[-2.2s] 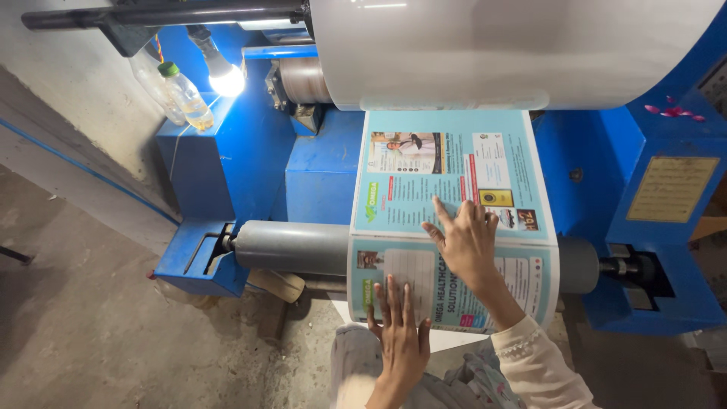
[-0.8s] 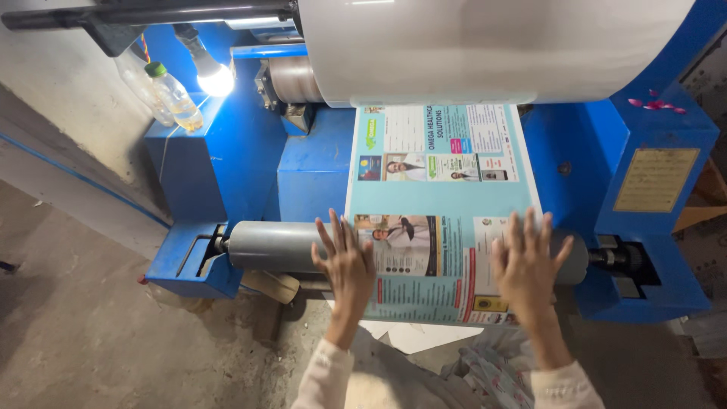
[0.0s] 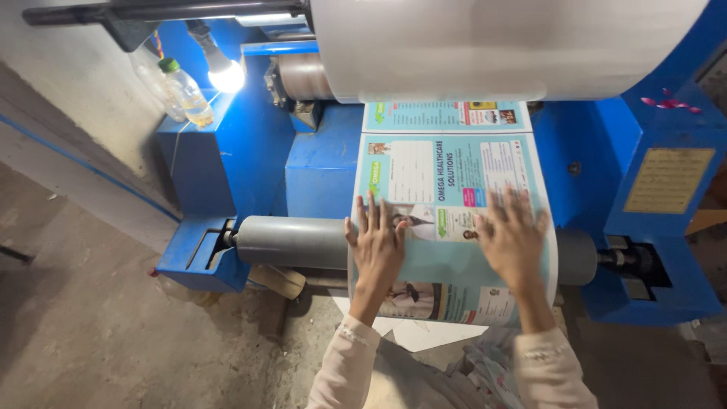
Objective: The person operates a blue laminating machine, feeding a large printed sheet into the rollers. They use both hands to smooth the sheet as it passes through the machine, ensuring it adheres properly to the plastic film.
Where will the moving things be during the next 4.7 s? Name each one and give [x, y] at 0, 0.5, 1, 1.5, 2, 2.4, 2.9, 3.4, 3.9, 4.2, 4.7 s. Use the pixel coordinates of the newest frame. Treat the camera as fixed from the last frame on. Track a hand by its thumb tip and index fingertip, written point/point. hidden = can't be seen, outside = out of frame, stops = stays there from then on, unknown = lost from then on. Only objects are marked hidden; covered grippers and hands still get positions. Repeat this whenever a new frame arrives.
left hand: [402, 223]/[381, 199] [425, 243]/[398, 214] [449, 255]/[424, 223] [441, 298]/[423, 264] [476, 294]/[459, 255] [456, 194]/[453, 170] [385, 164]/[367, 141] [415, 175]/[408, 149] [451, 200]/[447, 163] [478, 235]/[479, 196] [380, 162]/[361, 141]
right hand: [477, 218]/[490, 191] [492, 265]/[510, 237] [472, 292]/[494, 261] [446, 217]/[464, 187] [509, 252]/[538, 221] [460, 212]/[462, 187] [496, 166]/[509, 139] [486, 178]/[493, 151] [434, 209]/[438, 190] [503, 165]/[519, 141] [518, 195]/[529, 215]

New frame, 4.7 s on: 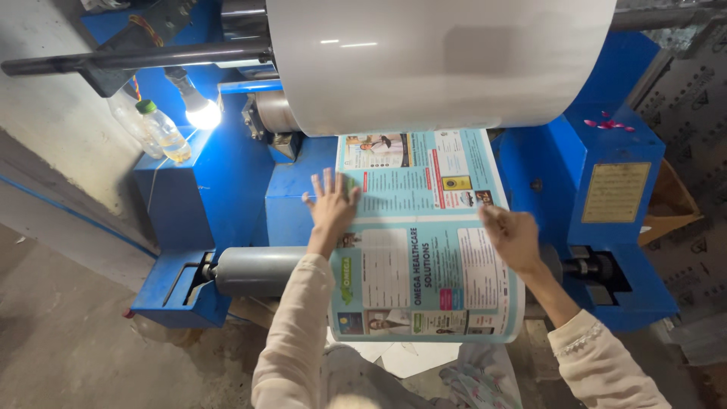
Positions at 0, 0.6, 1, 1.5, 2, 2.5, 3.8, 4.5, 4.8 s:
left hand: [356, 189]/[338, 170] [433, 279]/[442, 236] [388, 199]/[373, 174] [420, 204]/[399, 176] [422, 240]/[398, 207] [424, 227]/[402, 194] [436, 213]/[414, 182] [428, 252]/[404, 217] [432, 247]/[411, 210]
right hand: [483, 214]/[496, 232] [429, 237]/[422, 208] [455, 201]/[465, 172] [424, 258]/[436, 220] [418, 190]/[430, 161] [419, 230]/[429, 199] [425, 239]/[440, 206] [418, 210]/[431, 182] [421, 233]/[432, 200]

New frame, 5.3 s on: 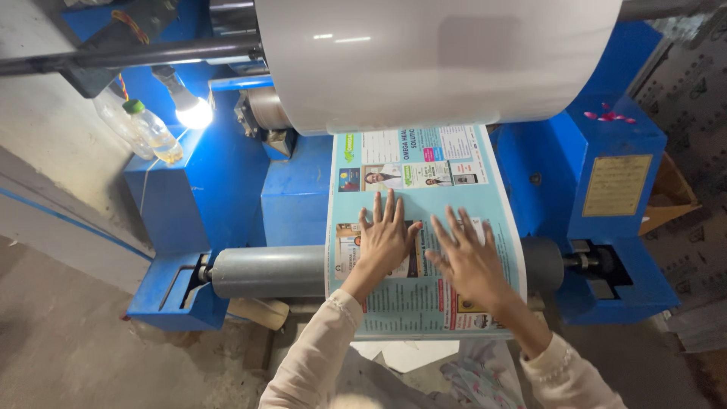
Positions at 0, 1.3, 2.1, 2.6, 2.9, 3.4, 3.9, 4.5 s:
left hand: [418, 222]/[397, 196] [410, 225]/[403, 191] [384, 224]/[372, 200] [423, 240]/[405, 208] [428, 253]/[409, 216] [425, 230]/[407, 201] [415, 273]/[400, 242] [418, 233]/[402, 205]
right hand: [427, 255]/[434, 218] [415, 232]/[417, 197] [441, 236]/[448, 204] [426, 204]/[436, 175] [431, 216]/[442, 189] [437, 261]/[450, 224] [411, 226]/[421, 196] [417, 278]/[428, 244]

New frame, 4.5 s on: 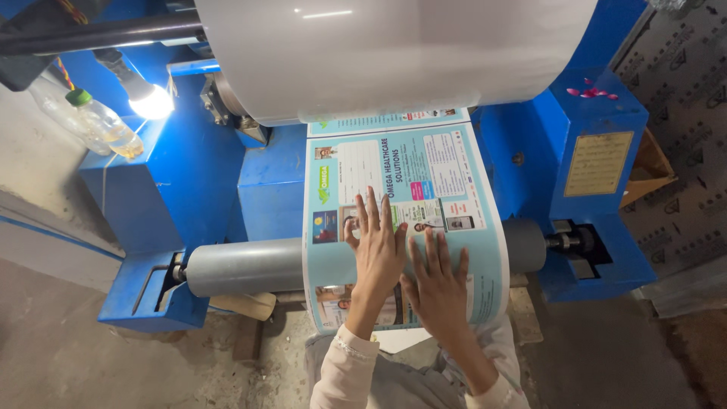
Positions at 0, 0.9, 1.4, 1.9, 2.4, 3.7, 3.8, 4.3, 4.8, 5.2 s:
left hand: [402, 226]/[384, 198] [397, 253]/[378, 225] [399, 270]/[383, 245] [406, 262]/[393, 240] [399, 231]/[389, 208] [394, 208]/[389, 184] [388, 200]/[380, 178] [351, 218]/[315, 193] [398, 212]/[385, 186] [400, 230]/[381, 199]
right hand: [403, 274]/[413, 238] [401, 256]/[408, 222] [406, 255]/[420, 219] [401, 268]/[408, 235] [412, 255]/[413, 223] [400, 207]/[395, 179] [404, 201]/[402, 175] [438, 222]/[448, 186] [395, 221]/[394, 185] [400, 230]/[404, 198]

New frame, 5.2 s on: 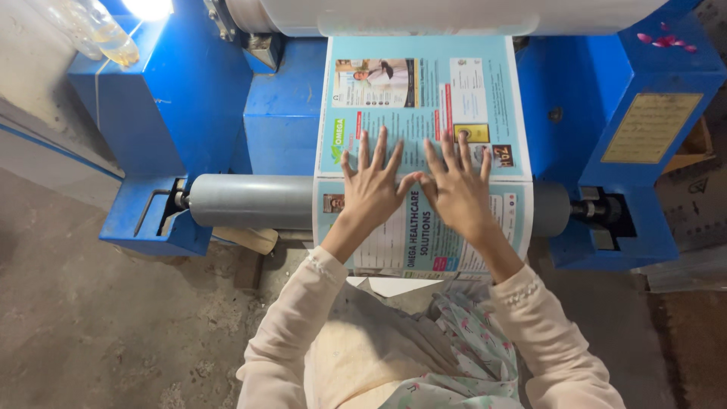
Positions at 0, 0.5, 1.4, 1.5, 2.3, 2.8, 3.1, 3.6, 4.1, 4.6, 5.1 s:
light blue printed laminated sheet: [421, 161] [428, 154] [424, 164] [426, 163] [418, 167] [419, 165] [427, 177] [422, 171] [421, 165] [422, 165] [427, 169]
left hand: [417, 175]/[401, 139] [433, 183]/[408, 143] [417, 272]/[401, 246] [417, 275]/[402, 252] [430, 136]/[398, 93] [440, 176]/[400, 130] [449, 218]/[404, 171] [436, 262]/[402, 218] [427, 285]/[403, 251] [416, 155]/[382, 118] [401, 204]/[393, 174]
right hand: [418, 175]/[426, 139] [435, 186]/[448, 149] [480, 195]/[507, 158] [494, 133]/[533, 101] [465, 201]/[487, 173] [474, 212]/[499, 177] [420, 132]/[437, 90] [407, 186]/[423, 145] [410, 221]/[425, 187] [409, 267]/[423, 238] [407, 212]/[408, 164]

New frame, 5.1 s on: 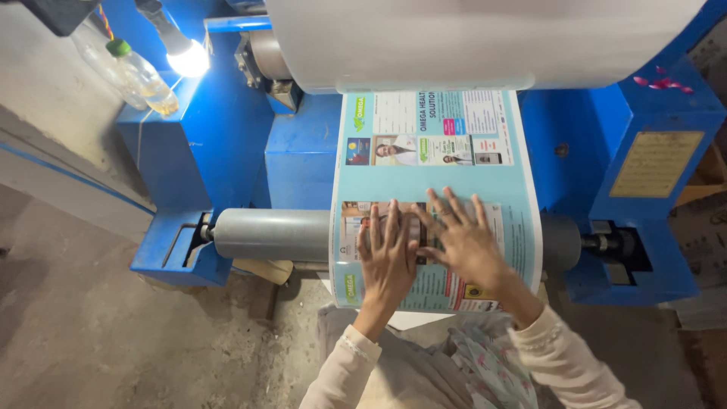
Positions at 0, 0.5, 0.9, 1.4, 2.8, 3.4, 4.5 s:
left hand: [411, 236]/[403, 207] [418, 261]/[410, 228] [415, 182]/[407, 157] [427, 256]/[419, 218] [400, 291]/[381, 262] [419, 209]/[409, 177] [346, 242]/[316, 218]
right hand: [417, 243]/[417, 198] [456, 224]/[464, 187] [434, 187]/[436, 157] [450, 248]/[454, 212] [470, 163]/[489, 138] [431, 210]/[441, 174] [495, 247]/[541, 219]

